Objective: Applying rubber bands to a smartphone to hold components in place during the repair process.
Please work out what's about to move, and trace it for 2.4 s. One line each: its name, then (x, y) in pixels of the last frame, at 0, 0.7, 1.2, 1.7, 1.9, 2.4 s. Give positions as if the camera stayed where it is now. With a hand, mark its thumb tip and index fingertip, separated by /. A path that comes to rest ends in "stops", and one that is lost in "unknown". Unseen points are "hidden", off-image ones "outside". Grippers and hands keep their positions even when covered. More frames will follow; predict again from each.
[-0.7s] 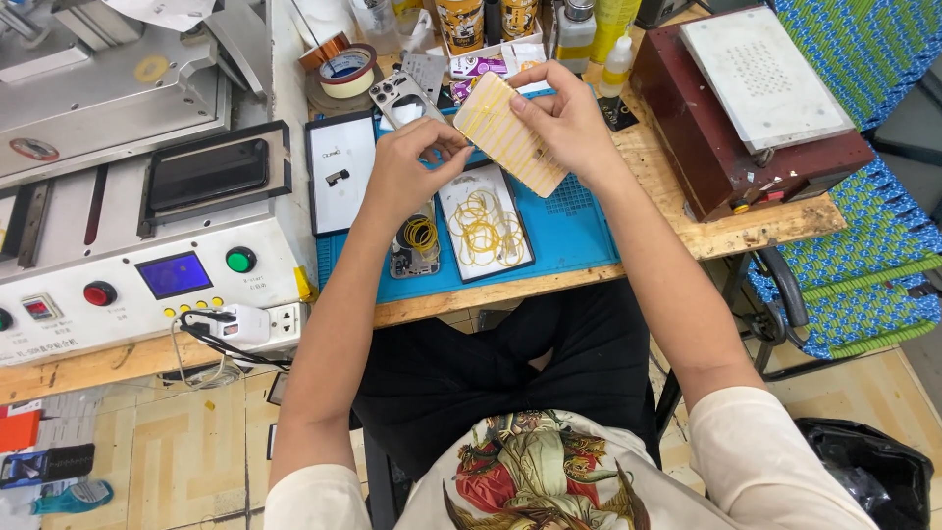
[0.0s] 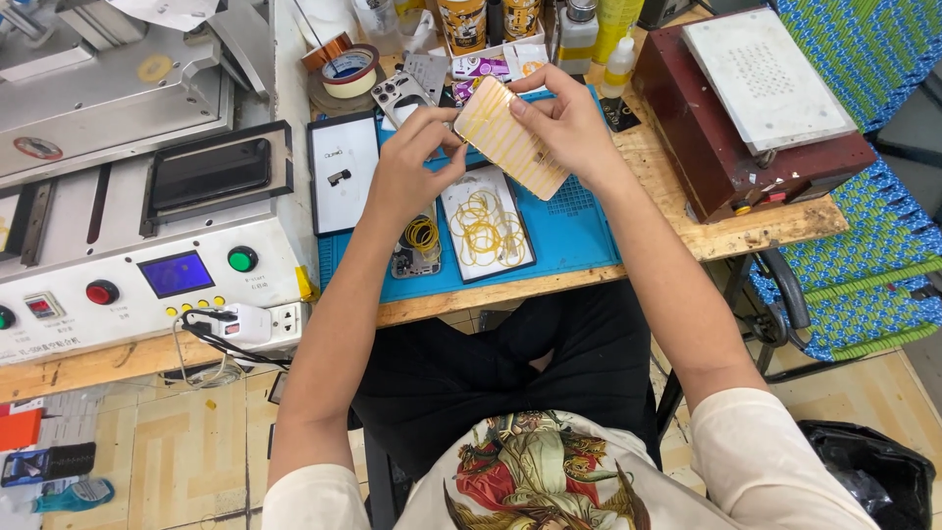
left hand: (461, 146)/(457, 149) (458, 136)/(448, 122) (453, 133)/(456, 99) stops
right hand: (511, 102)/(514, 98) (517, 95)/(519, 84) (515, 95)/(510, 76) (513, 97)/(505, 75) (514, 97)/(505, 75) (514, 97)/(514, 81)

